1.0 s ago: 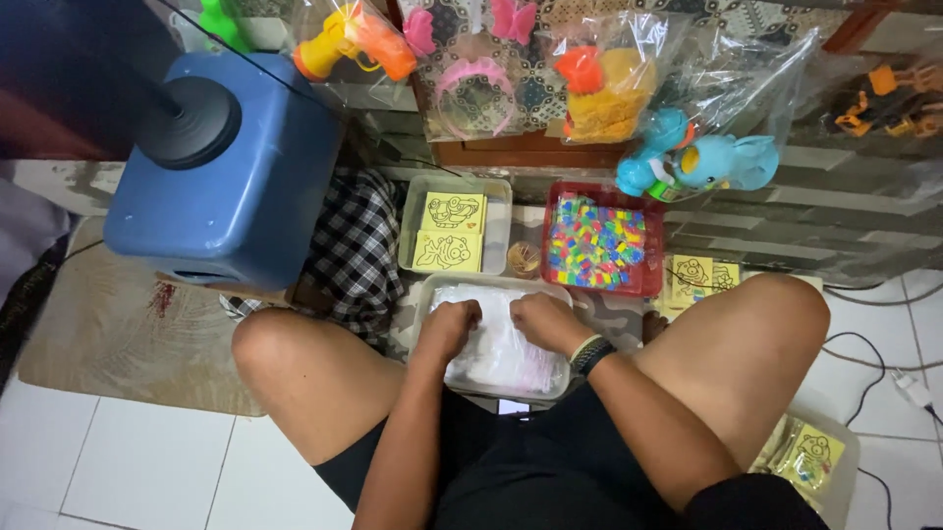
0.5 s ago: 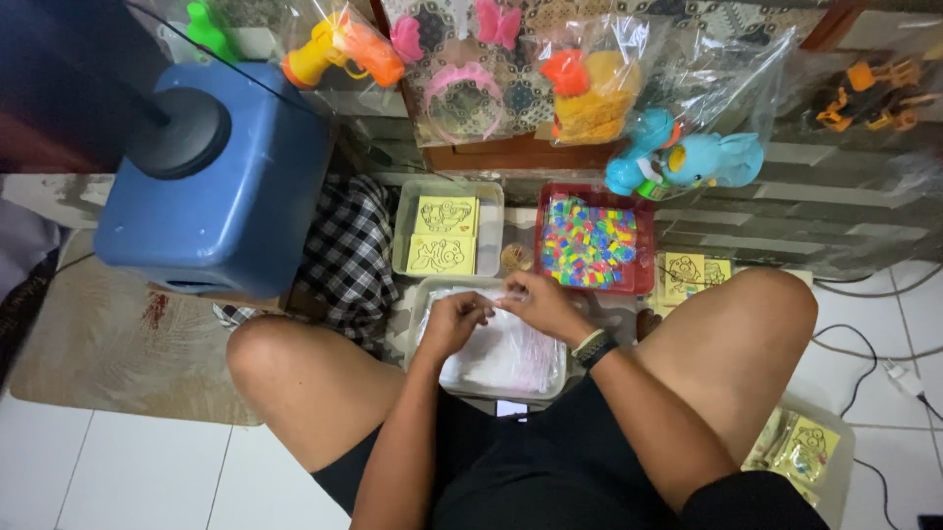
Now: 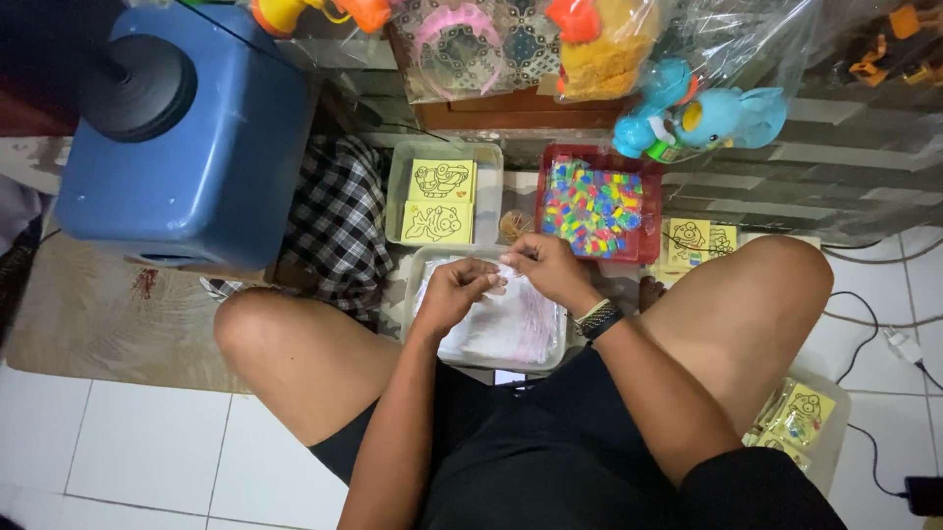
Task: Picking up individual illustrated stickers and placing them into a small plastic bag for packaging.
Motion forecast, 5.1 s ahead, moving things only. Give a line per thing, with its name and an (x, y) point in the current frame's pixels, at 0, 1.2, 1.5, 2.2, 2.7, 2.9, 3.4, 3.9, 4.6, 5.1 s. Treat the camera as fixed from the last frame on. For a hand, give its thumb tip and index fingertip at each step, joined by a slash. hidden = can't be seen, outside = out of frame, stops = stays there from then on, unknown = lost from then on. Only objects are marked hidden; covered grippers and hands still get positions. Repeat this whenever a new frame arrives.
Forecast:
small clear plastic bag: (492, 287) (488, 275) (453, 272) (447, 277) (451, 279) (450, 277) (454, 271) (473, 284) (482, 287) (483, 291)
yellow fish-drawing sticker: (436, 222) (436, 222) (436, 222) (436, 222) (430, 223) (421, 203) (525, 179) (526, 214) (531, 243) (504, 252)
left hand: (496, 280)/(496, 267) (484, 279)/(488, 271) (455, 266)/(456, 261) (445, 267)/(447, 257) (447, 269)/(452, 259) (448, 268)/(451, 259) (452, 254)/(451, 246) (475, 276)/(475, 267) (483, 286)/(482, 278) (485, 287)/(483, 276)
right hand: (509, 260)/(507, 256) (515, 245)/(510, 238) (502, 205)/(497, 197) (463, 234)/(471, 199) (468, 227)/(461, 204) (461, 207)/(460, 197) (580, 179)/(582, 171) (549, 190)/(554, 180) (522, 221)/(513, 210) (514, 223)/(498, 214)

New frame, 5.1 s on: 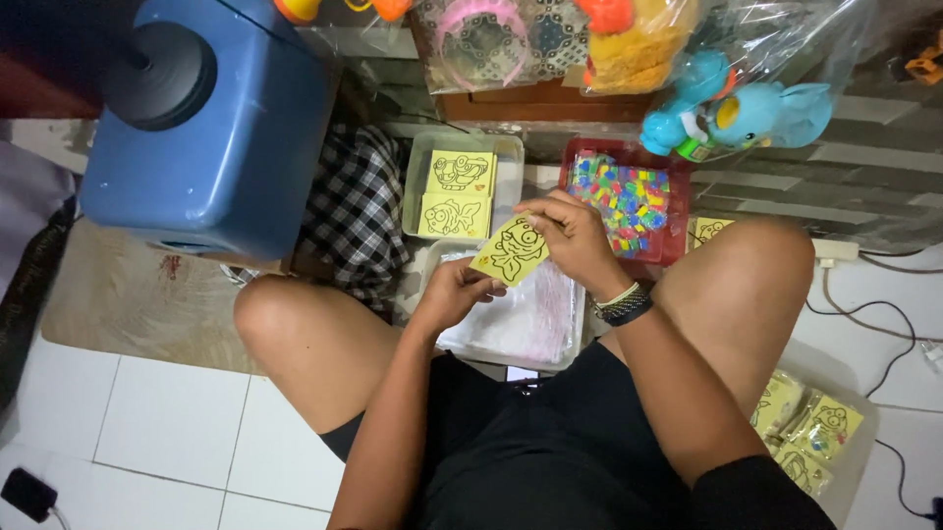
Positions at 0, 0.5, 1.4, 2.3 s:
small clear plastic bag: (495, 289) (498, 282) (486, 290) (481, 274)
yellow fish-drawing sticker: (513, 250) (496, 277) (493, 295) (491, 276)
left hand: (498, 285)/(496, 273) (500, 286)/(498, 281) (494, 272)/(492, 261) (479, 269)/(474, 255)
right hand: (528, 221)/(512, 212) (506, 247)/(500, 235) (498, 273)/(497, 259) (595, 199)/(597, 197)

